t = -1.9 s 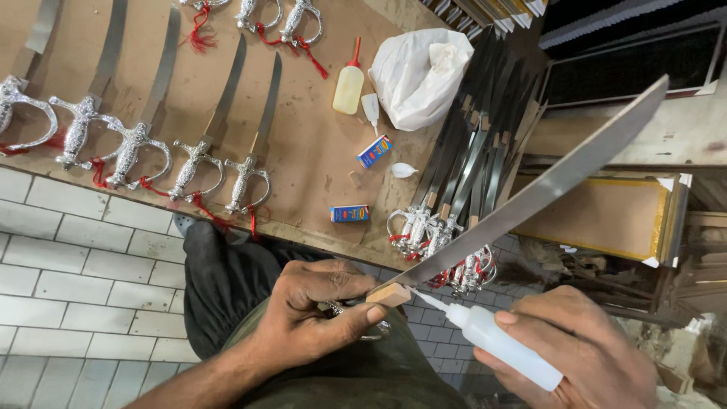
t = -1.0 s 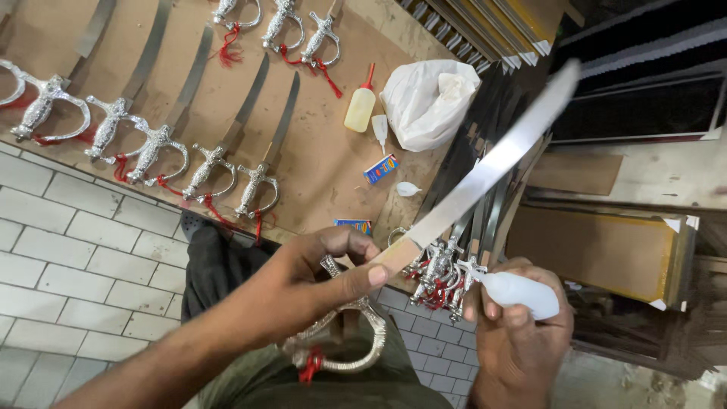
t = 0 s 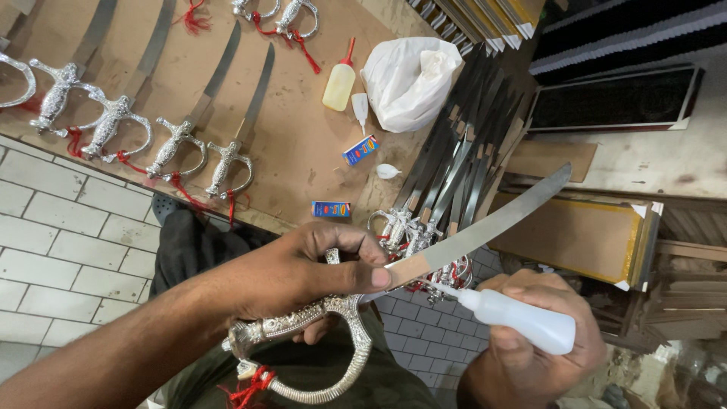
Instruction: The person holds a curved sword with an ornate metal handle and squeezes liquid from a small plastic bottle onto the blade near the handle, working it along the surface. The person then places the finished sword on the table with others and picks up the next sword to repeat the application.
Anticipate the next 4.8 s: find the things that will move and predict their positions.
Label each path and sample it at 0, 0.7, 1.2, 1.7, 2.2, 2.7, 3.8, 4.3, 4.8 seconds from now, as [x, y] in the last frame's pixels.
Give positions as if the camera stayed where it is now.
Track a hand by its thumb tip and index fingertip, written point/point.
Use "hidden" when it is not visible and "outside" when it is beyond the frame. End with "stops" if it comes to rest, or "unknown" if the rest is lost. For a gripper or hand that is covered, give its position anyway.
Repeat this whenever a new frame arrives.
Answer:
white plastic glue bottle: [519, 319] [443, 290] [445, 246] [472, 260] [492, 296] [510, 308] [487, 253] [477, 250] [473, 282]
curved sword with silver handle: [409, 268] [343, 268] [334, 232] [412, 178] [454, 205] [480, 221] [278, 161] stops
curved sword with silver handle: [243, 132] [243, 132] [243, 132] [243, 132] [243, 132] [243, 132] [275, 116] [312, 146] [352, 234]
left hand: [385, 278]/[376, 282] [308, 316]/[301, 273] [304, 270]/[305, 231] [398, 237]/[397, 193] [446, 267]/[440, 222] [466, 288]/[460, 241] [274, 144]/[260, 119] [297, 192]/[297, 171] [339, 269]/[348, 236]
right hand: [502, 326]/[515, 295] [421, 309]/[439, 276] [435, 251]/[447, 231] [444, 268]/[480, 240] [459, 296]/[503, 276] [475, 311]/[514, 290] [481, 254]/[483, 243] [484, 261]/[477, 245] [470, 300]/[472, 270]

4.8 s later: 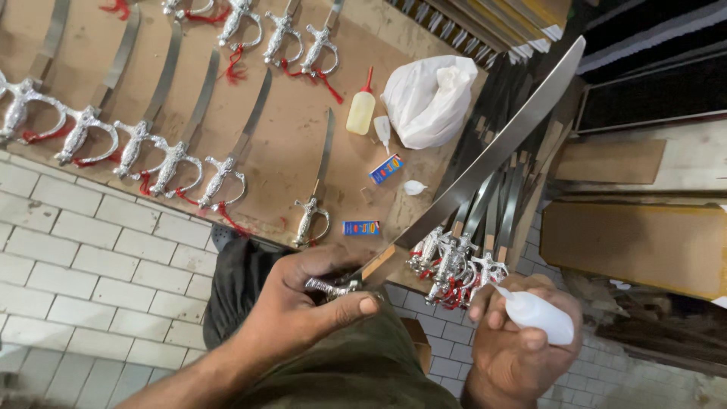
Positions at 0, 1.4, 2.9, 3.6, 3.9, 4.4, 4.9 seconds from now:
white plastic glue bottle: [537, 317] [421, 349] [377, 270] [403, 260] [404, 294] [438, 333] [503, 375]
curved sword with silver handle: [384, 261] [323, 290] [310, 238] [310, 228] [336, 255] [367, 287] [417, 318]
left hand: [370, 304]/[379, 263] [302, 320]/[313, 295] [290, 266]/[280, 245] [282, 242]/[296, 247] [312, 256]/[316, 270] [346, 292]/[341, 307] [394, 322]/[382, 340]
right hand: [536, 341]/[534, 302] [388, 339]/[427, 302] [359, 277]/[389, 249] [391, 280]/[404, 253] [392, 309]/[407, 278] [416, 339]/[441, 309] [480, 384]/[493, 344]

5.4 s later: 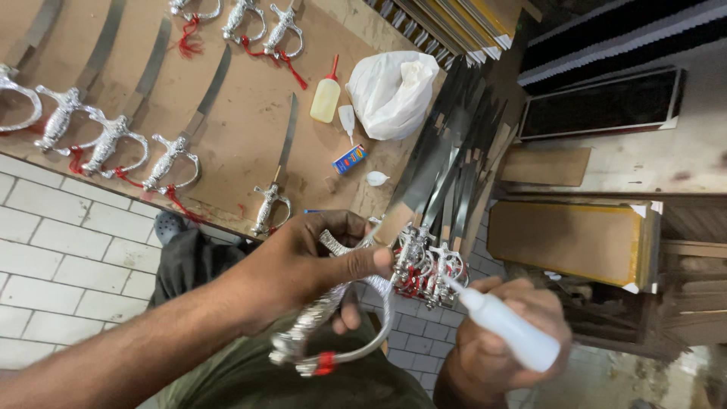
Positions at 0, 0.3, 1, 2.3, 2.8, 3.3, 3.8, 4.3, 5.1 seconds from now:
white plastic glue bottle: [510, 329] [510, 343] [434, 318] [353, 214] [226, 130] [13, 65] outside outside outside
curved sword with silver handle: [394, 224] [421, 219] [393, 238] [216, 121] [223, 149] stops
curved sword with silver handle: [193, 125] [193, 125] [193, 125] [193, 125] [84, 28] outside outside outside outside
left hand: [379, 254]/[374, 256] [418, 274]/[398, 234] [374, 280]/[339, 208] [221, 135]/[195, 113] [82, 60]/[50, 13] outside outside outside outside
right hand: [488, 339]/[517, 302] [476, 342]/[513, 318] [410, 317]/[441, 300] [341, 215]/[346, 211] [212, 129]/[227, 133] outside/[34, 70] outside outside outside

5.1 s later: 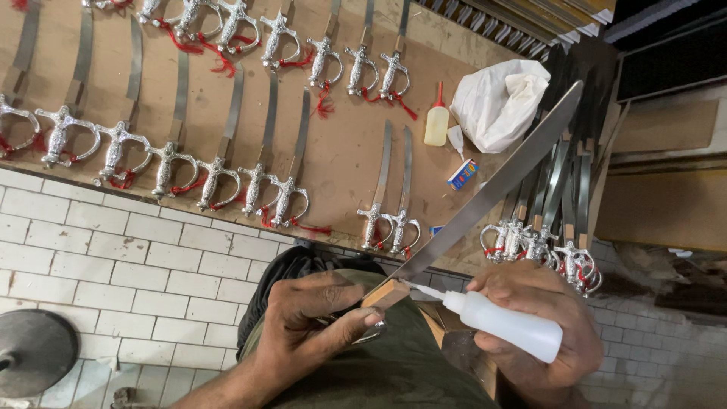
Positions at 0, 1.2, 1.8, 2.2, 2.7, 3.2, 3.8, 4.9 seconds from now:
white plastic glue bottle: [507, 325] [509, 337] [450, 335] [473, 319] [464, 307] [450, 301] [464, 318] [432, 295]
curved sword with silver handle: [389, 294] [394, 292] [393, 288] [390, 279] [389, 289] [384, 294] [385, 238] [400, 228]
left hand: [372, 319]/[377, 304] [358, 305]/[362, 330] [361, 297]/[363, 321] [360, 293]/[361, 310] [347, 328]/[351, 248] [338, 321]/[352, 250] [366, 291]/[358, 210] [385, 272]/[377, 201]
right hand: [483, 337]/[508, 295] [503, 367]/[503, 316] [431, 347]/[452, 317] [459, 331]/[480, 298] [454, 320]/[461, 291] [437, 307]/[451, 288] [456, 322]/[484, 299] [405, 296]/[432, 278]

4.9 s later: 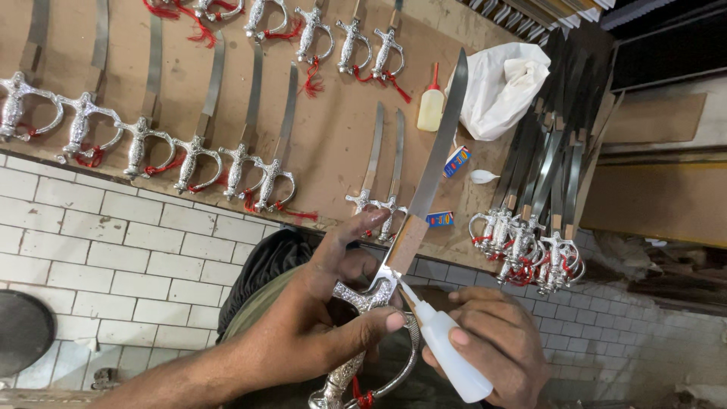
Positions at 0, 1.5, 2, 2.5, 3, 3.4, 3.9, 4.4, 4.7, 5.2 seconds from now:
white plastic glue bottle: [453, 351] [588, 316] [558, 294] [565, 286] [549, 290] [541, 287] [554, 320] [551, 318] [544, 322] [546, 339]
curved sword with silver handle: [406, 244] [371, 260] [340, 174] [346, 172] stops
curved sword with silver handle: [281, 149] [281, 149] [281, 149] [308, 144] [296, 161] [325, 196] [388, 274] [418, 291] [419, 296] [414, 303]
left hand: [390, 321]/[378, 214] [411, 284]/[403, 206] [369, 192]/[352, 161] [317, 158]/[299, 134] [305, 186]/[291, 157] [316, 244]/[316, 218] [378, 321]/[381, 272] [409, 313]/[416, 287] [409, 318]/[413, 290] [404, 325]/[409, 299]
right hand: [413, 345]/[456, 329] [582, 330]/[600, 296] [564, 311]/[550, 288] [574, 301]/[555, 281] [558, 306]/[541, 284] [551, 309]/[535, 280] [559, 348]/[549, 299] [544, 337]/[545, 294] [526, 337]/[537, 300] [527, 353]/[538, 305]

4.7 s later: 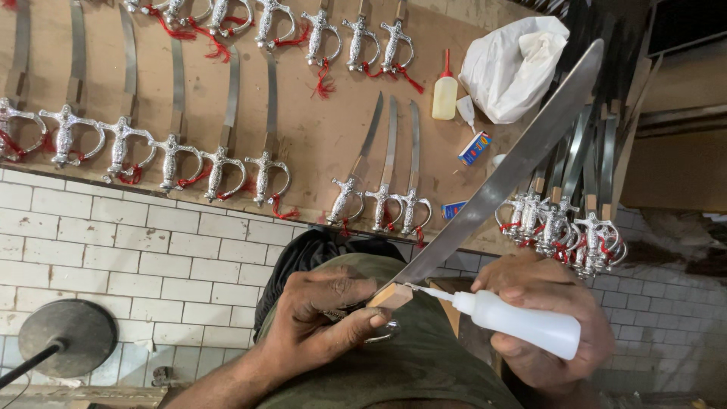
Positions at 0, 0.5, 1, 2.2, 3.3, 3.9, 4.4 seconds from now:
white plastic glue bottle: [521, 323] [519, 342] [542, 330] [475, 347] [447, 341] [471, 367] [452, 366]
curved sword with silver handle: [393, 297] [391, 303] [376, 283] [384, 308] [371, 328] [361, 261] [397, 278]
left hand: [382, 320]/[388, 290] [380, 328]/[386, 299] [355, 302]/[372, 292] [366, 312]/[367, 339] [350, 362]/[341, 343] [361, 336]/[368, 268] [394, 354]/[407, 280]
right hand: [500, 340]/[516, 298] [496, 359]/[513, 304] [531, 360]/[537, 302] [454, 359]/[482, 318] [431, 348]/[449, 323] [450, 378]/[483, 341] [419, 361]/[453, 342]

